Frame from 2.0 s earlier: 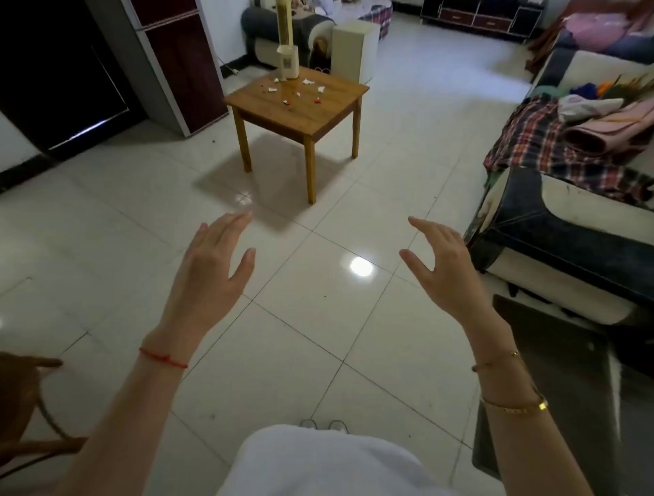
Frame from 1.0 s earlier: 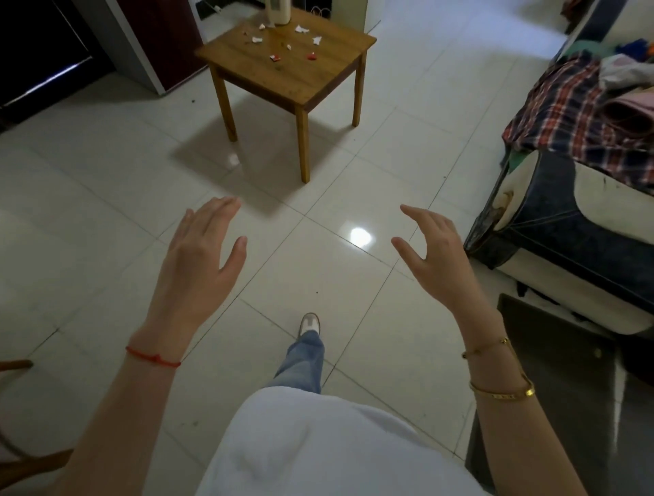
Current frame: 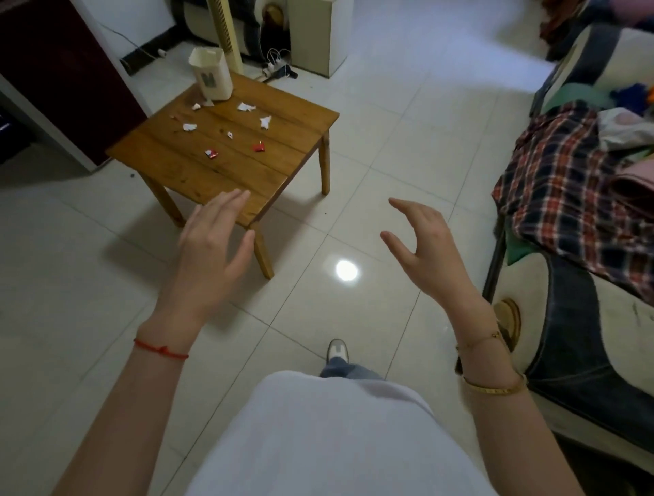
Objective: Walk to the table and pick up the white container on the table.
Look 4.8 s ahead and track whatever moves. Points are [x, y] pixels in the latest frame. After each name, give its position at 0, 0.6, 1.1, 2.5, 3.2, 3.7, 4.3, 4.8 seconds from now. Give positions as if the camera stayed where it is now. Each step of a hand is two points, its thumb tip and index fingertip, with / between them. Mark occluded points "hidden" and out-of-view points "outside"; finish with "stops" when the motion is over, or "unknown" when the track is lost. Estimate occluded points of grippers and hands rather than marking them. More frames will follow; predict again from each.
left hand: [250, 234]/[245, 194] [254, 102]/[244, 80] [238, 27]/[228, 11] outside outside outside [212, 43]/[206, 58] [217, 57]/[212, 63]
right hand: [384, 233]/[392, 201] [352, 89]/[353, 72] [308, 14]/[306, 4] outside outside outside [213, 24]/[201, 24] [214, 44]/[203, 45]

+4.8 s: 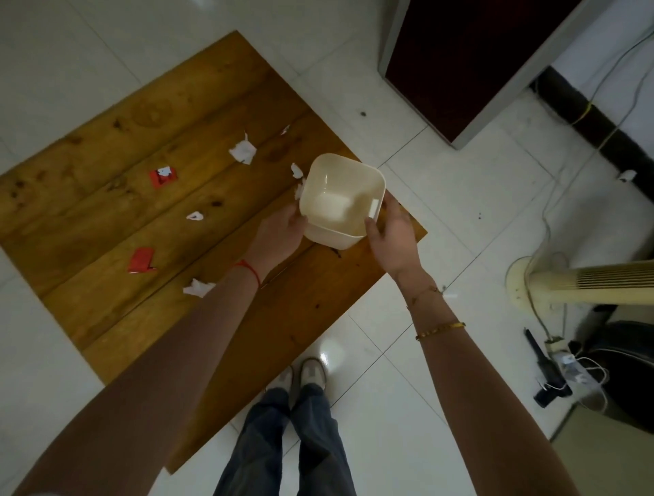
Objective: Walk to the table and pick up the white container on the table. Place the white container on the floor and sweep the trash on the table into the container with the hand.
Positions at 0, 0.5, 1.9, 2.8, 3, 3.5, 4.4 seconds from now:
white plastic container: [342, 200] [299, 230] [314, 408] [335, 361] [335, 361] [334, 364] [317, 369]
long white paper scrap: [264, 264] [264, 264] [264, 264] [266, 283] [275, 305] [302, 361] hidden
left hand: [307, 212]/[314, 204] [272, 264]/[250, 248] [278, 471]/[262, 441] [315, 402]/[299, 387] [319, 402]/[303, 387] [323, 403]/[308, 387] [303, 413]/[286, 402]
right hand: [368, 218]/[381, 193] [327, 264]/[344, 225] [271, 306]/[263, 277] [271, 292]/[256, 276] [280, 313]/[264, 299] [323, 369]/[300, 351] [234, 318]/[214, 296]

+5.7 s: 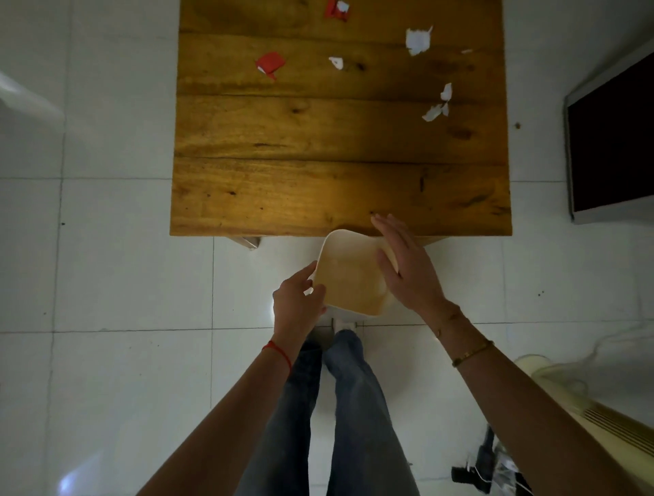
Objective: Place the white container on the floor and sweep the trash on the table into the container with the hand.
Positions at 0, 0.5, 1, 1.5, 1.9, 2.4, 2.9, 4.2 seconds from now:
white plastic container: [354, 274] [473, 273] outside outside outside [623, 39] [600, 43] [522, 89]
cluster of torn white paper bits: [440, 104] [440, 104] [440, 104] [440, 104] [440, 104] [440, 104] [440, 104] [481, 112]
left hand: [325, 279]/[317, 260] [437, 285]/[421, 254] [639, 291]/[603, 259] outside/[650, 172] outside/[620, 99] [617, 72]/[581, 73] [620, 70]/[589, 81] [547, 104]/[524, 119]
right hand: [376, 247]/[374, 220] [532, 254]/[522, 227] outside outside outside outside outside [510, 90]/[485, 110]

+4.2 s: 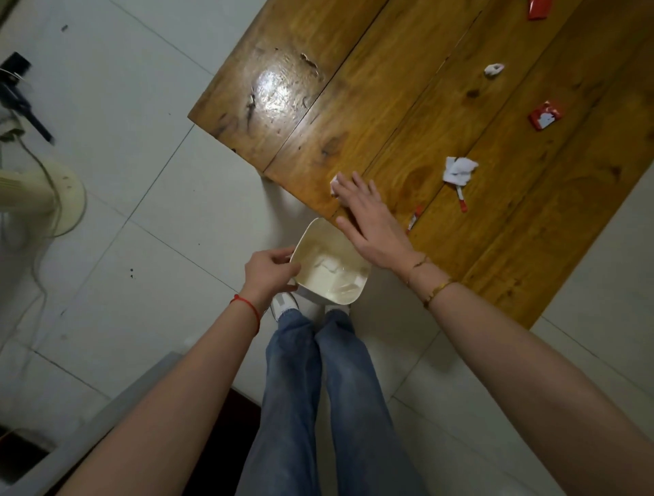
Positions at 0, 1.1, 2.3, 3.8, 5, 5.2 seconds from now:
white plastic container: [330, 263] [367, 285] [415, 322] outside outside outside
squarish crumpled white paper: [459, 171] [417, 200] hidden hidden hidden hidden
left hand: [295, 270]/[298, 249] [333, 288]/[336, 267] [360, 333]/[367, 295] outside outside outside
right hand: [338, 217]/[336, 182] [418, 221]/[421, 191] [476, 329]/[492, 284] outside outside outside

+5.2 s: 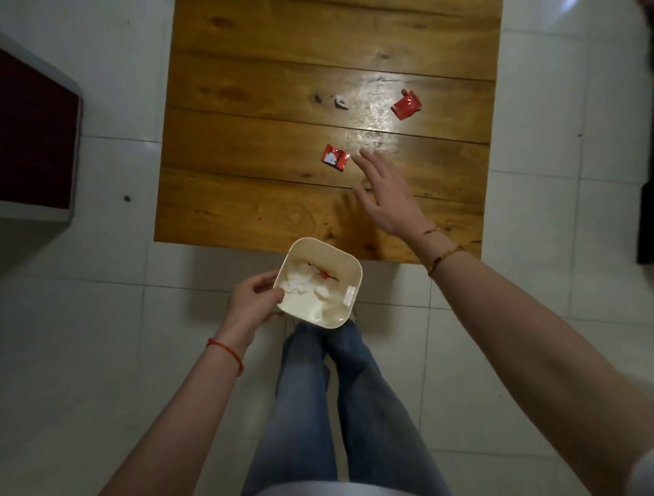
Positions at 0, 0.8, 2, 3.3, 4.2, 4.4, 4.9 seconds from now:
white plastic container: [318, 283] [325, 284] [327, 281] [320, 282] [488, 293] [564, 283] outside
red and white candy wrapper: [335, 157] [321, 173] [323, 265] hidden [474, 274] [542, 262] [641, 180]
small white paper wad: [340, 103] [340, 103] [340, 103] [336, 290] hidden hidden hidden
left hand: [281, 294]/[281, 272] [299, 299]/[294, 283] [302, 292]/[294, 277] [304, 294]/[298, 279] [454, 319]/[444, 294] [534, 315]/[513, 285] [649, 233]/[608, 202]
right hand: [355, 184]/[357, 154] [326, 196]/[322, 175] [336, 135]/[341, 107] [330, 290]/[316, 264] [557, 240]/[545, 209] outside outside

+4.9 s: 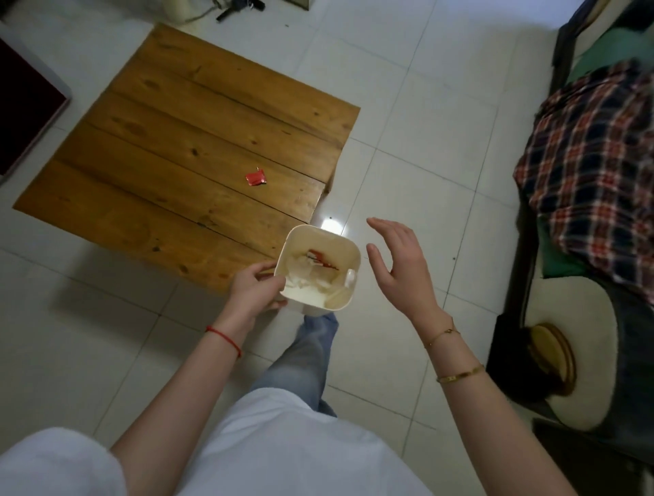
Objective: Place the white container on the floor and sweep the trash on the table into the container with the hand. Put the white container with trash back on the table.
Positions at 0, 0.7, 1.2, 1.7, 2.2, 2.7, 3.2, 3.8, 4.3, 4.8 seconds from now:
white plastic container: [318, 269] [318, 179] [334, 195] [337, 210] [333, 211] [335, 210] [342, 211] [322, 170] [281, 141] [195, 123]
red and white candy wrapper: [317, 257] [310, 168] [324, 190] [328, 210] [322, 211] [324, 210] [334, 209] [312, 168] [269, 137] [181, 117]
red candy wrapper: [255, 178] [255, 178] [255, 178] [255, 178] [254, 179] [296, 199] [350, 228] [330, 199] [290, 171] [206, 152]
left hand: [284, 285]/[279, 261] [299, 203]/[283, 192] [336, 218]/[316, 219] [341, 229]/[328, 230] [337, 228]/[324, 230] [340, 229]/[327, 230] [351, 228]/[338, 222] [329, 193]/[312, 197] [280, 164]/[271, 171] [191, 146]/[188, 151]
right hand: [371, 245]/[371, 222] [333, 113]/[323, 102] [297, 132]/[278, 122] [272, 165]/[253, 158] [264, 177]/[246, 172] [308, 196]/[288, 194] [343, 199]/[326, 196] [337, 147]/[320, 141] [298, 119]/[281, 114] [215, 106]/[200, 98]

